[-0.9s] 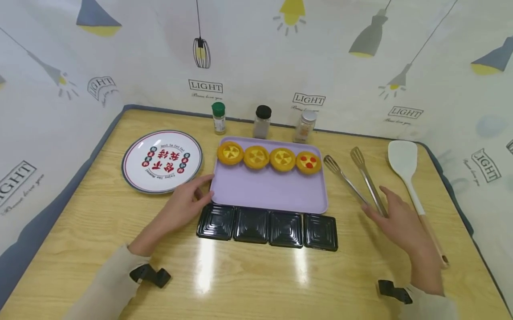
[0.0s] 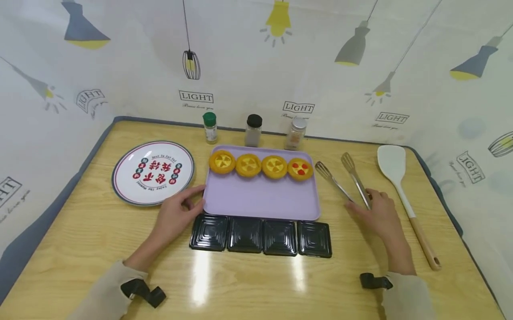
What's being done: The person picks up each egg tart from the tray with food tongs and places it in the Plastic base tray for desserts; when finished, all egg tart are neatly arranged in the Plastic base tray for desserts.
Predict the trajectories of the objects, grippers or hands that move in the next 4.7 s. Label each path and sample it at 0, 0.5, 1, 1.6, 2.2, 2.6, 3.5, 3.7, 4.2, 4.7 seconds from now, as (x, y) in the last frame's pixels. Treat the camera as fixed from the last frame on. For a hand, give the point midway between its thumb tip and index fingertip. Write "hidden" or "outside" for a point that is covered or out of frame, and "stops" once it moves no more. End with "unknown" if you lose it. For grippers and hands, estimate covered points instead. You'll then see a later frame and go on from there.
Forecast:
metal food tongs: (350, 185) (350, 183) (347, 174) (333, 178) (326, 183) (323, 184) (321, 182) (322, 182) (327, 178) (314, 178)
egg tart with red topping: (300, 169) (300, 169) (300, 169) (300, 169) (300, 169) (300, 169) (301, 169) (300, 169) (305, 165) (285, 161)
right hand: (353, 193) (354, 192) (353, 186) (338, 187) (334, 190) (331, 191) (329, 191) (330, 191) (335, 188) (323, 190)

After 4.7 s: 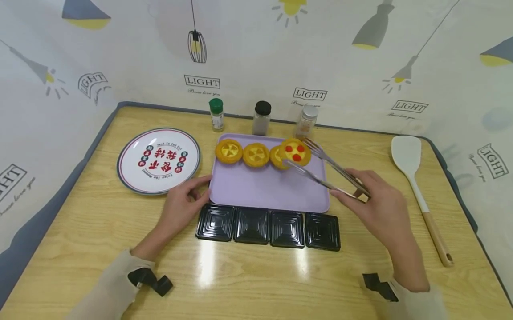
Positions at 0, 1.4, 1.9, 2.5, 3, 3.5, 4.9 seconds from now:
metal food tongs: (325, 172) (254, 224) (259, 216) (316, 158) (315, 162) (309, 167) (310, 166)
egg tart with red topping: (295, 153) (216, 219) stops
right hand: (335, 184) (264, 224) (272, 216) (326, 168) (325, 169) (320, 174) (320, 174)

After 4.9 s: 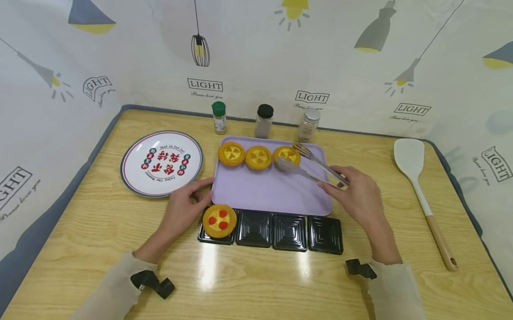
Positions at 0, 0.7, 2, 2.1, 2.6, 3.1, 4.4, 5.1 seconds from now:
metal food tongs: (313, 169) (314, 189) (294, 217) (294, 218) (296, 213) (289, 178) (282, 169) (282, 169)
yellow egg tart: (287, 158) (271, 185) (255, 225) stops
right hand: (322, 176) (326, 194) (305, 214) (305, 214) (308, 209) (302, 183) (292, 175) (293, 174)

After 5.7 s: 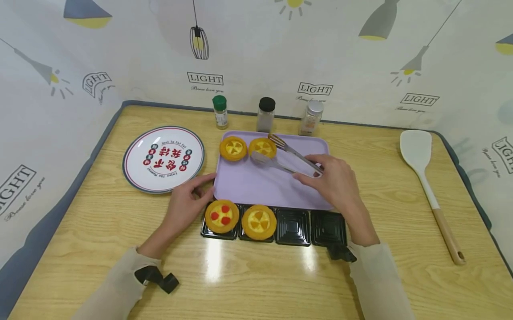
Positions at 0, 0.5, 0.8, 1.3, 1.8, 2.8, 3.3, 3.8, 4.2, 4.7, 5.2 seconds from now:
metal food tongs: (288, 162) (297, 158) (325, 178) (337, 223) (333, 228) (335, 225) (284, 168) (257, 152) stops
yellow egg tart: (262, 149) (267, 145) (288, 162) (295, 213) (293, 223) stops
right hand: (299, 168) (308, 166) (336, 186) (349, 228) (345, 233) (346, 227) (299, 175) (270, 159) (269, 161) stops

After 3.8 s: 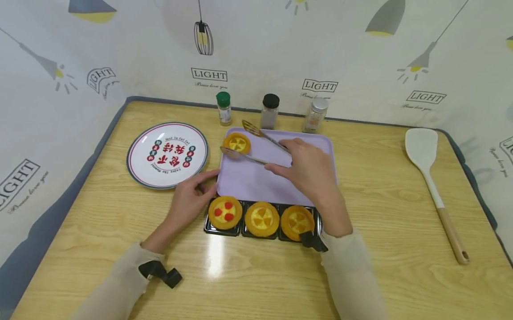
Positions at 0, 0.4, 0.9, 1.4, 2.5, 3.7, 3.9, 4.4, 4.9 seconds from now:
metal food tongs: (261, 149) (261, 152) (259, 154) (260, 153) (277, 149) (379, 230) (381, 231) (383, 234) (393, 180)
yellow egg tart: (236, 145) (236, 145) (236, 145) (236, 145) (246, 137) (334, 219) (335, 222) (335, 226) (336, 227)
right hand: (273, 156) (273, 158) (270, 161) (271, 161) (290, 159) (394, 232) (395, 234) (398, 234) (401, 190)

